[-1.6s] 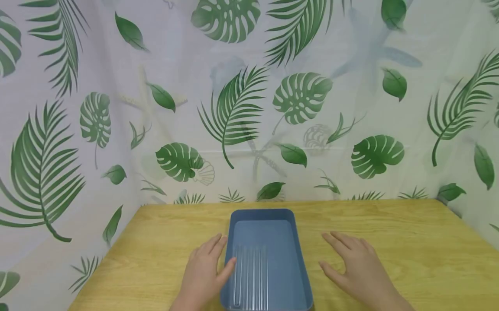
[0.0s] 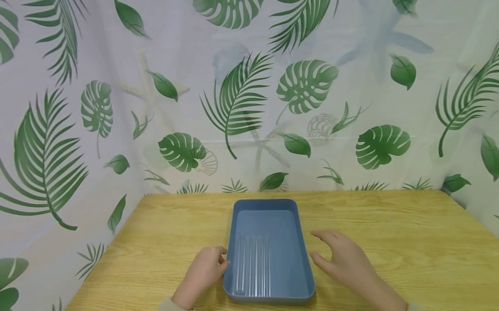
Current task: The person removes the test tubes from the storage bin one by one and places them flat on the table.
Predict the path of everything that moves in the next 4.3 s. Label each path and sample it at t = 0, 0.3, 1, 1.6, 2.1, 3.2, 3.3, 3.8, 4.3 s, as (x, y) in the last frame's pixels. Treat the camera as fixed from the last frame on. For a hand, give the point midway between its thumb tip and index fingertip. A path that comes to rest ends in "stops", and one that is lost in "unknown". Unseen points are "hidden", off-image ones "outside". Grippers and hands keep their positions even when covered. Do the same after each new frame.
right hand: (312, 236) (302, 234) (288, 241) (277, 249) (273, 251) stops

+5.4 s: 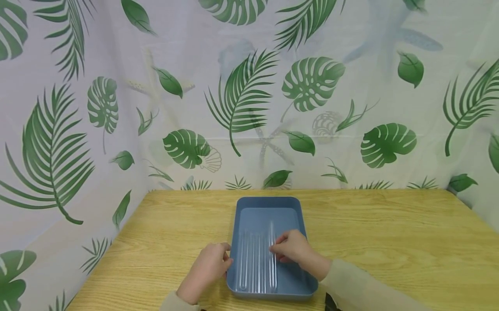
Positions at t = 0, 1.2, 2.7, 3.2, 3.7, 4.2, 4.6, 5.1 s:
clear glass test tube: (272, 255) (288, 238) (323, 248) stops
right hand: (279, 240) (291, 225) (324, 234) (324, 236) (323, 238) stops

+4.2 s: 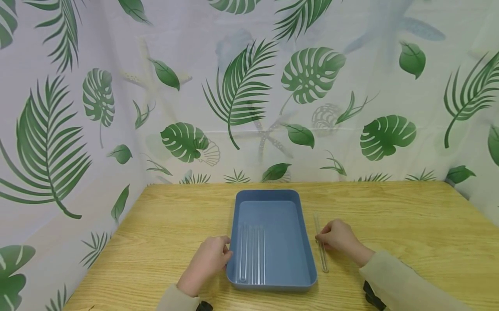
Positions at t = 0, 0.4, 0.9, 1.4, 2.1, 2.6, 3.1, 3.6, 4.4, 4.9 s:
right hand: (322, 231) (321, 232) (321, 233) (321, 232) (323, 233) (324, 233) (326, 230) (321, 223) (298, 227) (286, 236)

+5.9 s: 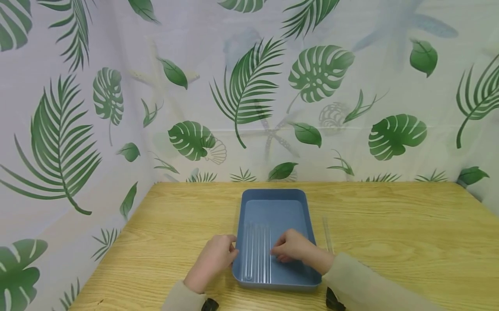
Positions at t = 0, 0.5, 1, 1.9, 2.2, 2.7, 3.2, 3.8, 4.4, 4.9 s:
clear glass test tube: (267, 253) (267, 253) (267, 254) (266, 253) (267, 253) (267, 252) (268, 241) (276, 231) (300, 230) (322, 234)
right hand: (278, 245) (275, 245) (275, 244) (273, 243) (273, 243) (273, 241) (272, 229) (280, 220) (301, 218) (322, 222)

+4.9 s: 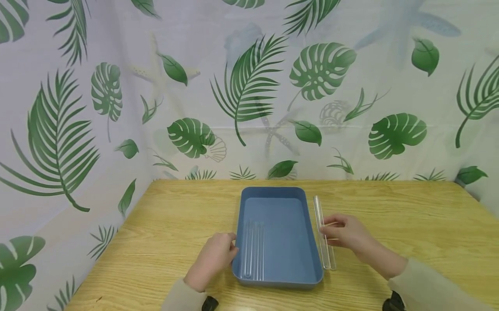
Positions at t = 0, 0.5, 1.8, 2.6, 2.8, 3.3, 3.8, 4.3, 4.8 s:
clear glass test tube: (322, 232) (341, 233) (342, 240) (342, 244) stops
right hand: (322, 221) (339, 222) (343, 228) (341, 232) (341, 232) (341, 233) (342, 233) stops

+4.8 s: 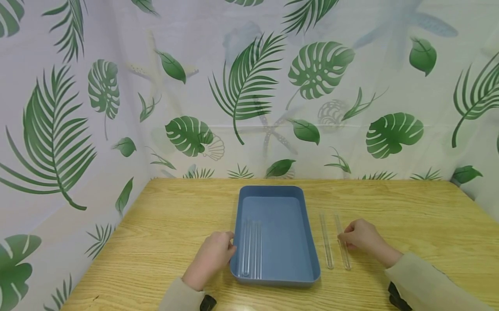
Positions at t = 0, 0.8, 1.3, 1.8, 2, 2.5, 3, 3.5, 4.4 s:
right hand: (343, 231) (344, 226) (333, 220) (308, 222) (301, 227) (290, 236) (283, 240) (274, 241) (266, 239)

